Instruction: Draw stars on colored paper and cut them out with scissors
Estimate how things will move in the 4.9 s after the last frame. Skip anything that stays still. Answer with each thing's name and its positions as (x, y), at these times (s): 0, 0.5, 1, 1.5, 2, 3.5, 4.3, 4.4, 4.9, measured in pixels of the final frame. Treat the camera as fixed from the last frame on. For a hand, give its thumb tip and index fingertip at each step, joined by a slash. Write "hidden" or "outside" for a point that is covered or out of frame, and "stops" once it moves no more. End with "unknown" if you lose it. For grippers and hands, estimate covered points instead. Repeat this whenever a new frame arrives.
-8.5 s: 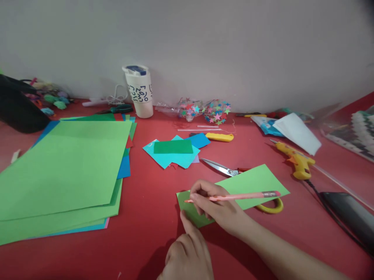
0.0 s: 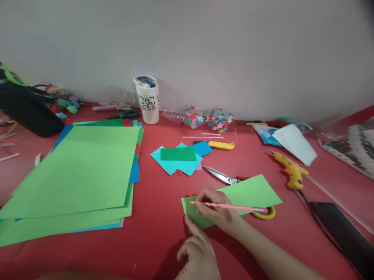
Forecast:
pink pencil: (230, 207) (229, 207) (231, 206) (233, 209) (231, 210) (236, 214) (234, 220) (234, 220) (231, 208)
right hand: (197, 201)/(200, 208) (198, 200)/(201, 206) (203, 207)/(206, 209) (203, 209)/(207, 212) (200, 207)/(203, 213) (201, 204)/(206, 211) (199, 209)/(203, 216) (198, 210)/(202, 217) (199, 203)/(202, 211)

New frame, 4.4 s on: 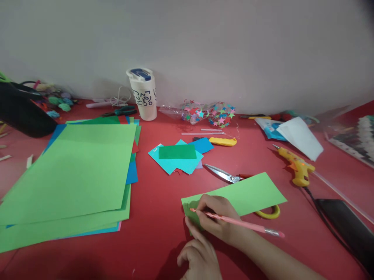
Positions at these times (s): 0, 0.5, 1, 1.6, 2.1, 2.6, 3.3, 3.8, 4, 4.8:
pink pencil: (237, 222) (234, 209) (241, 206) (242, 212) (241, 213) (241, 214) (243, 215) (247, 217) (247, 217) (239, 219)
left hand: (200, 246)/(195, 230) (201, 247)/(195, 228) (198, 243)/(196, 228) (178, 215)/(191, 216) (178, 216)/(193, 219) stops
right hand: (199, 211)/(204, 218) (200, 204)/(204, 212) (205, 203)/(209, 205) (209, 206)/(210, 208) (208, 208)/(208, 214) (206, 207)/(208, 214) (208, 206)/(211, 213) (210, 208)/(213, 214) (210, 208)/(213, 214) (203, 208)/(203, 214)

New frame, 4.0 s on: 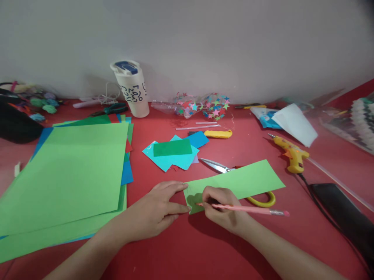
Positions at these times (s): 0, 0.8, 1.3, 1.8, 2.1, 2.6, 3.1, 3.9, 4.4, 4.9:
light green paper strip: (233, 185) (233, 185) (232, 186) (232, 185) (232, 185) (232, 185) (233, 186) (235, 195) stops
pink pencil: (243, 208) (235, 211) (240, 213) (243, 215) (241, 217) (241, 218) (244, 188) (239, 198) (236, 197) (235, 198)
left hand: (175, 212)/(191, 214) (175, 212)/(191, 213) (175, 211)/(191, 214) (174, 212)/(191, 213) (174, 212)/(192, 213) (174, 212)/(191, 214) (174, 211)/(191, 214) (180, 224)/(195, 212) stops
right hand: (207, 202)/(209, 208) (199, 203)/(200, 208) (203, 201)/(206, 208) (205, 201)/(208, 209) (203, 205)/(205, 211) (205, 208)/(203, 213) (206, 184)/(210, 194) (204, 191)/(205, 195) (203, 191)/(205, 196) (202, 188)/(204, 194)

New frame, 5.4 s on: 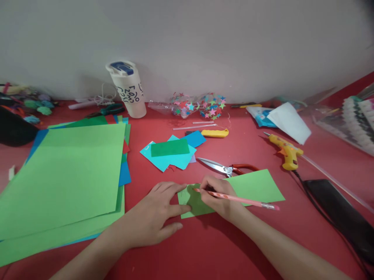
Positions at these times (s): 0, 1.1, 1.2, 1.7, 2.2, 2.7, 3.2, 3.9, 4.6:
right hand: (201, 191)/(205, 195) (198, 192)/(198, 196) (198, 191)/(199, 196) (201, 191)/(203, 195) (203, 191)/(204, 196) (200, 194)/(202, 199) (200, 195)/(201, 199) (199, 191)/(202, 196) (200, 198)/(203, 204)

